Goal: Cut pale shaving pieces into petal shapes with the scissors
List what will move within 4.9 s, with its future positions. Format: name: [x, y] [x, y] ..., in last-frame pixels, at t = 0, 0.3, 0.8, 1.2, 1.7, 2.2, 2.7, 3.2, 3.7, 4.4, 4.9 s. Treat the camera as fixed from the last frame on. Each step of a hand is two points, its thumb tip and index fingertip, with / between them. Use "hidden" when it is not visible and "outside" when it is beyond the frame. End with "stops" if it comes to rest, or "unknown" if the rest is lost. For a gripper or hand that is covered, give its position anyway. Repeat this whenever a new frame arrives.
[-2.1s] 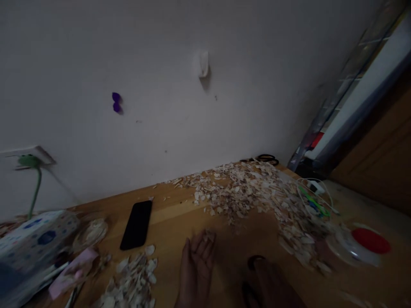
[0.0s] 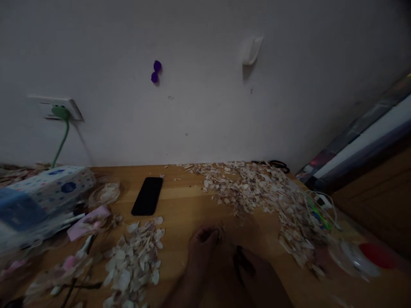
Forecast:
black-handled scissors: [238, 255] [239, 257] [244, 243] [220, 238] [221, 242] [220, 244] [220, 245] [221, 245] [223, 244] stops
pale shaving piece: [220, 232] [220, 233] [213, 232] [206, 222] [205, 223] [206, 223] [207, 223] [208, 223] [210, 223] stops
left hand: [219, 230]/[218, 231] [220, 230]/[219, 232] [214, 227]/[211, 227] [204, 220]/[206, 220] [202, 221]/[199, 220] [204, 223]/[203, 222] [208, 222]/[208, 227] [209, 222]/[210, 225] [213, 223]/[212, 227] [212, 225]/[213, 228] [215, 229]/[214, 229]
right hand: [237, 259]/[231, 259] [238, 260]/[232, 265] [241, 244]/[237, 238] [221, 244]/[216, 236] [223, 250]/[217, 240] [221, 252]/[215, 245] [221, 252]/[216, 252] [222, 254]/[216, 253] [224, 253]/[216, 248] [225, 253]/[218, 242] [227, 254]/[219, 245]

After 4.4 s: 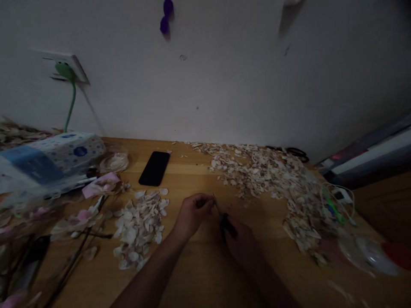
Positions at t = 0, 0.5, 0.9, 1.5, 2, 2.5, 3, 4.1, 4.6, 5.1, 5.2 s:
right hand: [225, 228]/[218, 217] [226, 228]/[219, 220] [227, 228]/[220, 217] [226, 228]/[220, 221] [227, 229]/[220, 223] [227, 229]/[220, 223] [226, 230]/[219, 221] [225, 227]/[219, 224] [225, 228]/[219, 224] [227, 229]/[221, 225] [231, 225]/[225, 222]

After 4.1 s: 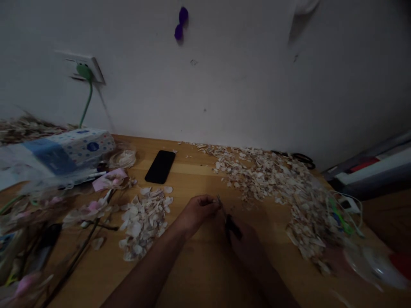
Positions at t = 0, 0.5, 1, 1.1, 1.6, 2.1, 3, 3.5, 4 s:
black-handled scissors: [228, 221] [228, 223] [228, 223] [233, 221] [231, 209] [238, 206] [226, 209] [224, 213] [222, 219]
pale shaving piece: [218, 202] [217, 203] [215, 203] [213, 203] [218, 206] [224, 204] [206, 192] [210, 196] [211, 198]
left hand: [221, 205]/[219, 206] [221, 208]/[217, 206] [219, 206]/[215, 209] [218, 205]/[215, 207] [223, 210]/[222, 207] [224, 207]/[222, 205] [209, 192]/[202, 190] [213, 195]/[200, 197] [214, 194]/[204, 198]
right hand: [227, 228]/[221, 224] [227, 228]/[222, 224] [230, 229]/[223, 226] [233, 225]/[227, 222] [224, 211]/[221, 202] [227, 205]/[229, 200] [225, 212]/[222, 221] unknown

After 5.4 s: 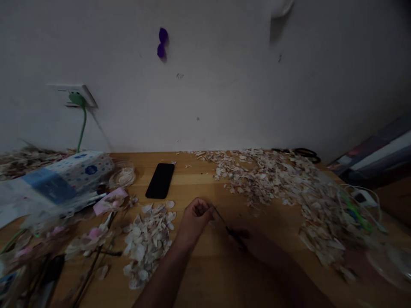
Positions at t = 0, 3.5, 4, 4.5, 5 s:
pale shaving piece: hidden hidden [247, 195] [233, 217] [233, 220]
left hand: [215, 208]/[207, 210] [282, 188]/[289, 187] [257, 197]/[249, 208] [231, 216]/[231, 216] [232, 218]/[230, 218]

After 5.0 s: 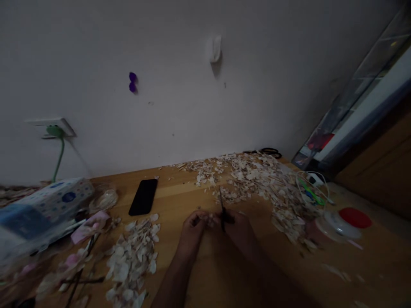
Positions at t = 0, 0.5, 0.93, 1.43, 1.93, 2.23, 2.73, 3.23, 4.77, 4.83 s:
black-handled scissors: [224, 214] [225, 216] [220, 223] [212, 232] [213, 233] [215, 229] [216, 231] [220, 214] stops
pale shaving piece: [211, 219] [207, 213] [195, 212] [195, 211] [198, 210] [200, 211] [200, 212] [204, 218] [211, 213] [211, 213]
left hand: [209, 216]/[209, 218] [211, 218]/[211, 215] [196, 211]/[194, 214] [197, 212]/[197, 209] [195, 215]/[193, 216] [198, 215]/[195, 215] [200, 215]/[196, 214] [208, 219]/[201, 210] [210, 218]/[210, 218] [208, 217]/[208, 218]
right hand: [216, 218]/[214, 215] [216, 218]/[214, 215] [219, 227]/[216, 221] [216, 241]/[211, 240] [215, 239]/[211, 240] [214, 233]/[211, 234] [215, 235]/[211, 239] [208, 219]/[211, 212] [213, 216]/[216, 212] [212, 217]/[215, 213]

